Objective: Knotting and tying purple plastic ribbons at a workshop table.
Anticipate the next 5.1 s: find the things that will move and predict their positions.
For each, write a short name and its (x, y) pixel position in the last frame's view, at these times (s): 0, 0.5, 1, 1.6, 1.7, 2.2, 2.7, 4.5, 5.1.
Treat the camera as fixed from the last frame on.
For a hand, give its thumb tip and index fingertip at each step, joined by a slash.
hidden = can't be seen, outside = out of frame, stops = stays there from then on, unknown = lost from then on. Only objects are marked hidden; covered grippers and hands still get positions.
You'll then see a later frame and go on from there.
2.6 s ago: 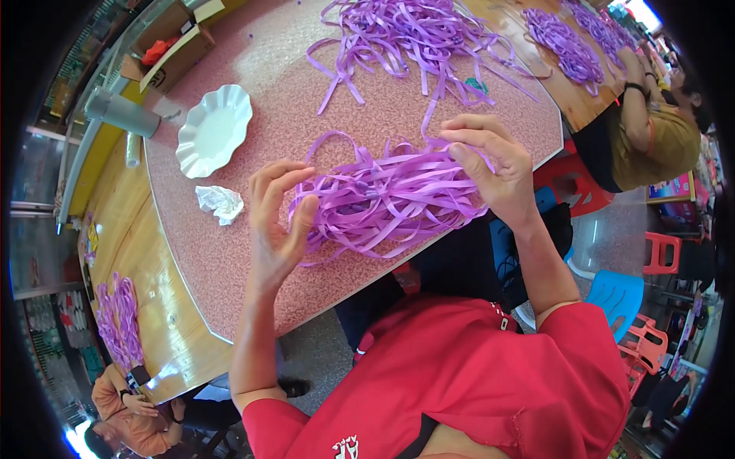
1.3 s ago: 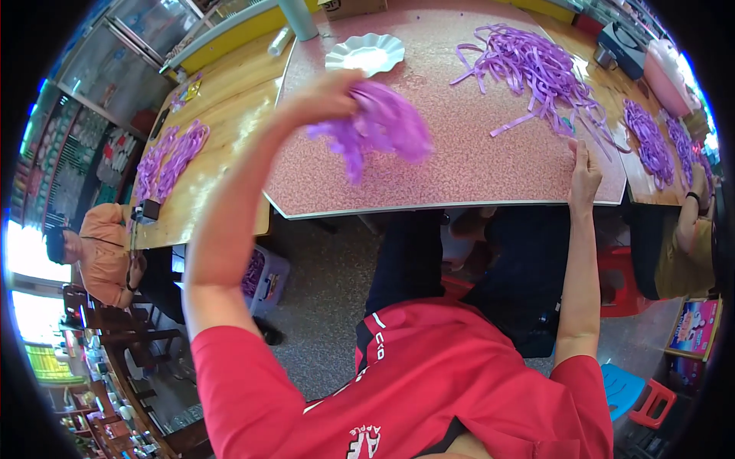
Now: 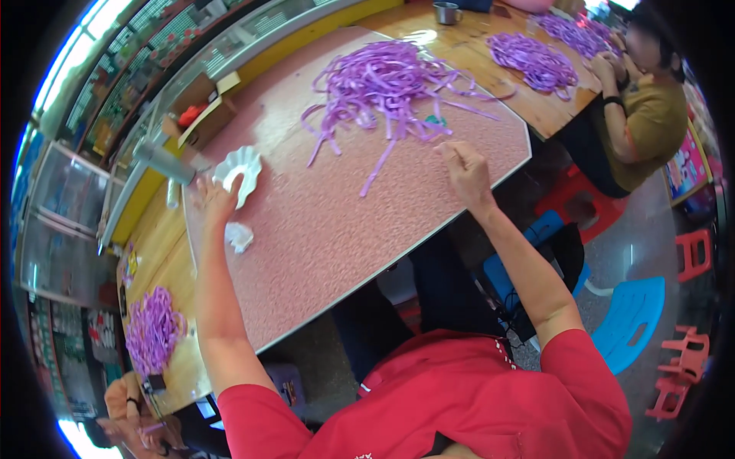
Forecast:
single purple ribbon: (378, 168) (412, 142) (389, 176) (395, 223) (397, 226) (405, 221) (361, 199) stops
left hand: (247, 176)/(232, 181) (278, 163)/(274, 161) (379, 187)/(375, 183) (341, 220)/(356, 232) (340, 215)/(365, 231) (378, 222)/(386, 236) (353, 213)/(349, 214) (354, 202)/(353, 198) (361, 203)/(363, 202)
right hand: (454, 148)/(449, 149) (426, 143)/(422, 137) (392, 181)/(391, 171) (388, 232)/(385, 225) (391, 232)/(385, 224) (400, 227)/(397, 220) (367, 197)/(366, 200) (365, 196)/(363, 193) (366, 197)/(363, 200)

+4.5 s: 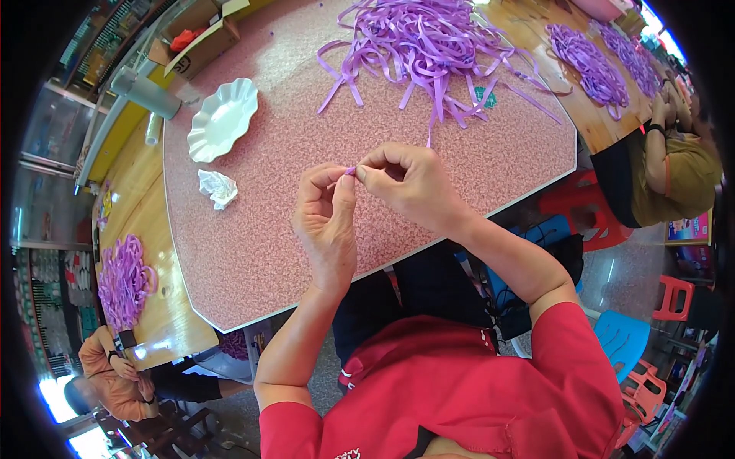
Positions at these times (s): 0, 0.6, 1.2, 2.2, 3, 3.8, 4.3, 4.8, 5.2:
single purple ribbon: (354, 171) (362, 179) (369, 184) (381, 194) (383, 221) (397, 206) (427, 179) (413, 187) (406, 193)
left hand: (349, 180)/(348, 175) (360, 187)/(362, 184) (358, 196)/(351, 188) (376, 204)/(369, 195) (374, 234)/(369, 231) (383, 219)/(376, 223) (367, 187)/(381, 166) (381, 175)/(394, 208) (382, 173)/(397, 191)
right hand: (365, 174)/(363, 169) (369, 180)/(363, 181) (380, 189)/(373, 183) (393, 194)/(386, 187) (394, 217)/(400, 208) (411, 201)/(420, 195) (441, 174)/(450, 169) (434, 181)/(437, 172) (429, 194)/(424, 183)

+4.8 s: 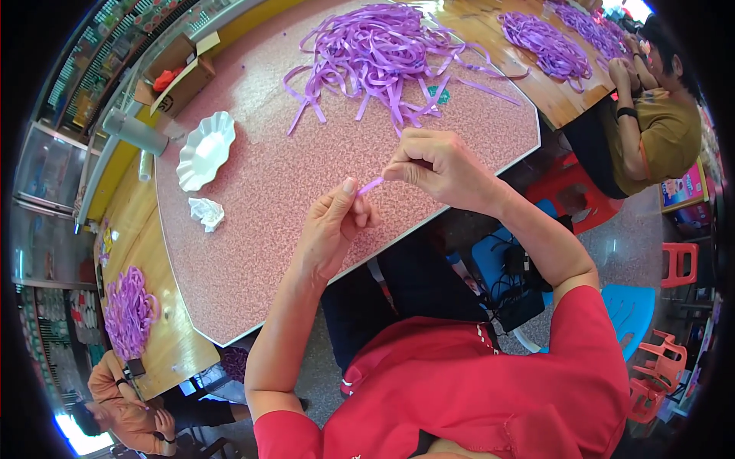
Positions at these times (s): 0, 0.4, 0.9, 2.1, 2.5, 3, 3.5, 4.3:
single purple ribbon: (372, 185) (366, 191) (365, 184) (349, 179) (346, 189) (347, 178) (345, 177) (353, 179)
left hand: (343, 179)/(359, 208) (341, 177)/(360, 192) (343, 186)/(355, 201) (335, 188)/(343, 189) (327, 186)/(339, 180) (341, 187)/(343, 181) (337, 183)/(341, 178) (349, 186)/(342, 178)
right hand: (389, 176)/(392, 168) (387, 189)/(381, 179) (386, 184)/(381, 175) (356, 180)/(351, 180) (362, 188)/(355, 184) (357, 178)/(358, 174) (352, 177)/(349, 180) (359, 167)/(351, 177)

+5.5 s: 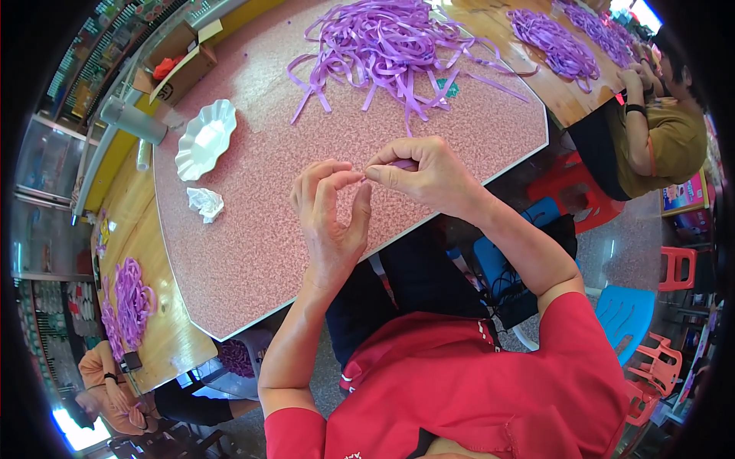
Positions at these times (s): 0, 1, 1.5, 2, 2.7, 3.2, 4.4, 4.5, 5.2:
single purple ribbon: (367, 176) (376, 242) (390, 189) (387, 182) (382, 188) (374, 190) (372, 197) stops
left hand: (364, 188)/(355, 175) (363, 257)/(354, 257) (383, 205)/(372, 190) (367, 200)/(360, 189) (375, 192)/(377, 190) (373, 205)/(363, 196) (370, 209)/(363, 200) stops
right hand: (373, 173)/(370, 170) (393, 245)/(389, 237) (412, 192)/(409, 186) (411, 188)/(407, 180) (395, 195)/(389, 182) (392, 205)/(384, 195) stops

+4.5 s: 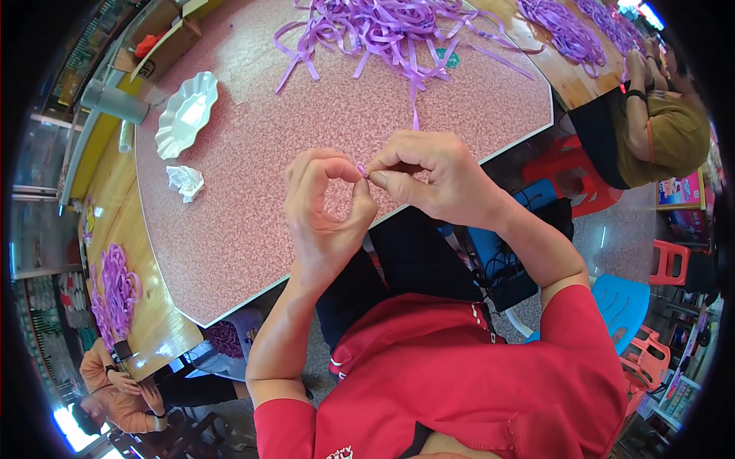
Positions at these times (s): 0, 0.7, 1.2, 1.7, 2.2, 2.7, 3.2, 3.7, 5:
right hand: (383, 179)/(377, 172) (380, 181)/(376, 173) (380, 183)/(373, 169) (379, 182)/(375, 174) (378, 184)/(370, 174) (374, 178)/(370, 170) (374, 179)/(370, 180) (378, 180)/(370, 170) (372, 184)/(365, 184)

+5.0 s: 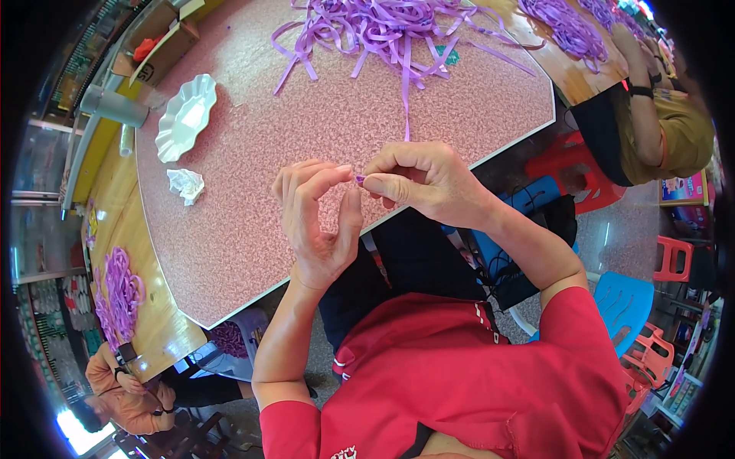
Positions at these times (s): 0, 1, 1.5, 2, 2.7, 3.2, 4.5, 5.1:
left hand: (357, 189)/(346, 174) (355, 182)/(351, 174) (360, 180)/(356, 162) (347, 177)/(341, 165) (341, 165)/(359, 181) (359, 197)/(348, 194) (336, 169)/(346, 162) (359, 176)/(353, 172)
right hand: (371, 185)/(365, 185) (373, 176)/(369, 176) (378, 169)/(372, 178) (378, 168)/(375, 170) (382, 174)/(378, 168) (385, 151)/(374, 142) (374, 175)/(364, 169) (374, 170)/(371, 161)

